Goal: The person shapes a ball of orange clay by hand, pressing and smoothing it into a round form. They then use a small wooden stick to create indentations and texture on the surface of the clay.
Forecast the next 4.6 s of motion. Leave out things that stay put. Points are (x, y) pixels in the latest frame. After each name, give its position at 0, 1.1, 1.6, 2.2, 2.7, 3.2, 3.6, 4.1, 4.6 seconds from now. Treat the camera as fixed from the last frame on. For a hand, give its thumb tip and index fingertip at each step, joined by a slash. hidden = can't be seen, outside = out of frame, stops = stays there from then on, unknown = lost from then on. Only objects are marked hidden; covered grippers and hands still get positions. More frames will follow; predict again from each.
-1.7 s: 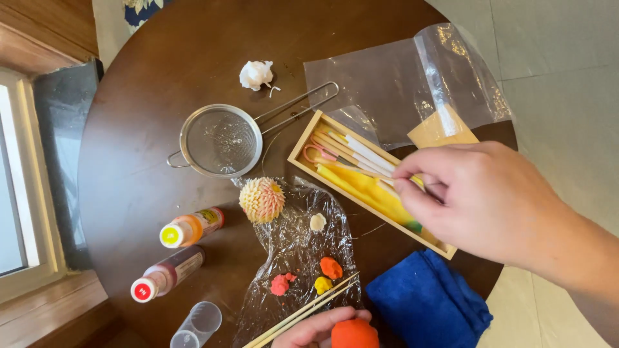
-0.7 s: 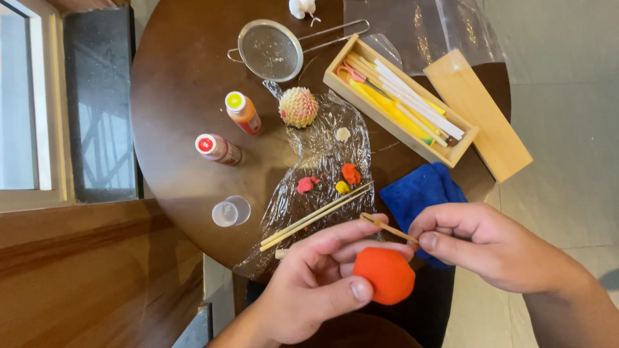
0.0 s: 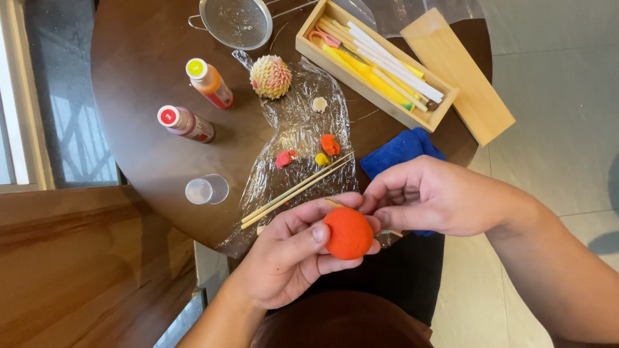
orange clay ball: (348, 233) (356, 213) (349, 221) (337, 205) (333, 204) (333, 204) (333, 204) (333, 204) (328, 206)
small wooden sculpting stick: (368, 218) (472, 208) (480, 210) (469, 194) (390, 201) (372, 267) (466, 194) (441, 199) (401, 283)
flat white and teal spatula: (324, 232) (324, 232) (324, 232) (324, 232) (324, 232) (320, 243) (428, 147) (407, 143) (408, 144)
left hand: (327, 230)/(358, 200) (369, 241)/(369, 193) (361, 244)/(359, 197) (351, 223)/(341, 185) (320, 238)/(307, 206) (320, 300)/(304, 303) (341, 269)/(350, 252) (332, 237)/(330, 214) (326, 228)/(323, 205)
right hand: (375, 224)/(360, 218) (476, 218)/(465, 220) (480, 224)/(470, 223) (466, 210)/(448, 201) (371, 221)/(369, 203) (372, 254)/(380, 237) (461, 191)/(473, 185) (432, 195)/(442, 182) (377, 276)/(374, 268)

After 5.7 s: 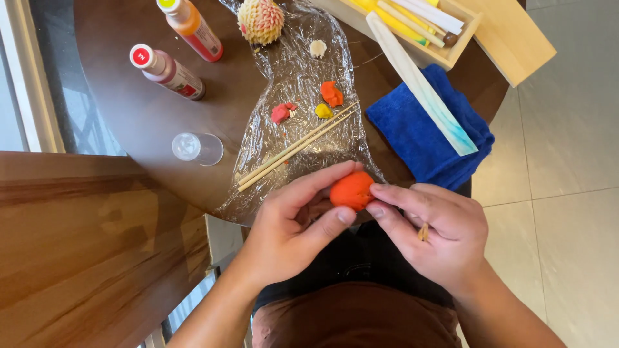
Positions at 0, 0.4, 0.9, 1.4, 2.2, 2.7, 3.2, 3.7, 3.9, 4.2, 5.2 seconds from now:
orange clay ball: (353, 191) (359, 207) (364, 206) (334, 183) (326, 186) (334, 188) (329, 184) stops
small wooden sculpting stick: (424, 231) (431, 260) (452, 236) (446, 235) (437, 230) (420, 222) (425, 216) (441, 175) (405, 185) (406, 181) (370, 152)
crinkled sheet of cling film: (304, 101) (304, 101) (304, 101) (304, 101) (304, 101) (303, 104) (290, 107) stops
left hand: (353, 218)/(355, 167) (366, 236)/(364, 184) (371, 233)/(369, 188) (352, 211)/(341, 171) (339, 218)/(325, 164) (339, 209)/(340, 169) (373, 259)/(331, 229) (350, 225)/(334, 220) (362, 231)/(334, 224) (353, 233)/(346, 236) (297, 189)/(302, 188)
right hand: (372, 205)/(376, 189) (377, 220)/(383, 209) (386, 215)/(398, 209) (415, 226)/(415, 237) (408, 226)/(408, 229) (392, 222)/(395, 223) (383, 216)/(381, 219) (422, 196)/(411, 183) (380, 202)/(369, 172) (378, 197)/(379, 195) (365, 168)/(360, 157)

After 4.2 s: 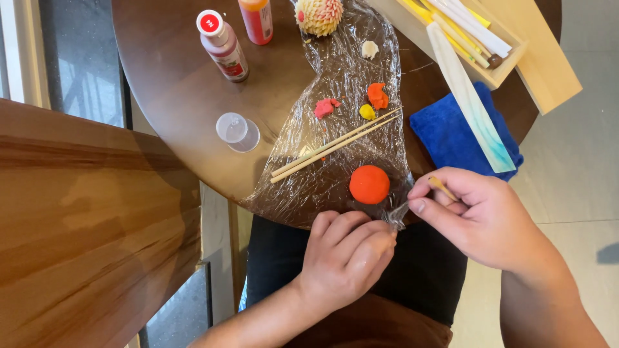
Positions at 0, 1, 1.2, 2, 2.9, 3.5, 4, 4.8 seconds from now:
small wooden sculpting stick: (444, 190) (432, 155) (426, 171) (405, 177) (399, 185) (398, 186) (447, 188) (496, 183)
left hand: (394, 236)/(387, 238) (345, 185)/(350, 184) (346, 187)/(359, 180) (358, 190)/(355, 162) (377, 203)/(369, 169) (377, 202)/(369, 169) (381, 205)/(373, 176) (430, 265)/(441, 256)
right hand: (413, 203)/(414, 201) (425, 171)/(417, 159) (415, 172)/(412, 166) (397, 178)/(392, 174) (392, 184)/(385, 182) (389, 184)/(381, 184) (431, 183)/(431, 178) (486, 179)/(483, 171)

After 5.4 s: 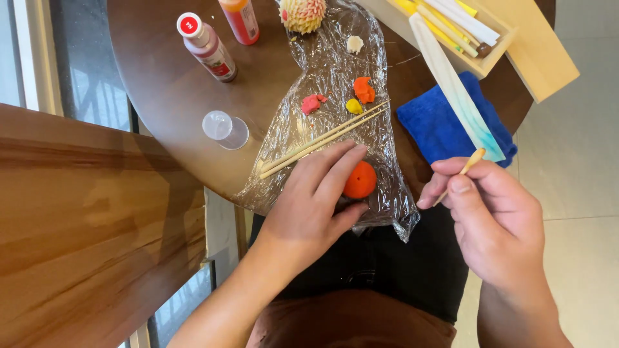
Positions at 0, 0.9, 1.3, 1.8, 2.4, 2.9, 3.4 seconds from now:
orange clay ball: (357, 180) (353, 177) (363, 196) (364, 192) (350, 181) stops
small wooden sculpting stick: (458, 177) (438, 176) (437, 226) (431, 243) (421, 202) (397, 206) (403, 206)
left hand: (365, 204)/(360, 149) (368, 204)/(349, 152) (367, 231)/(365, 169) (372, 216)/(366, 169) (359, 205)/(352, 154) (354, 201)/(353, 156) (362, 211)/(360, 156)
right hand: (455, 184)/(438, 168) (427, 192)/(414, 172) (380, 215)/(387, 193) (385, 210)/(385, 201) (383, 195)/(384, 168) (363, 196)/(361, 169) (370, 197)/(371, 166)

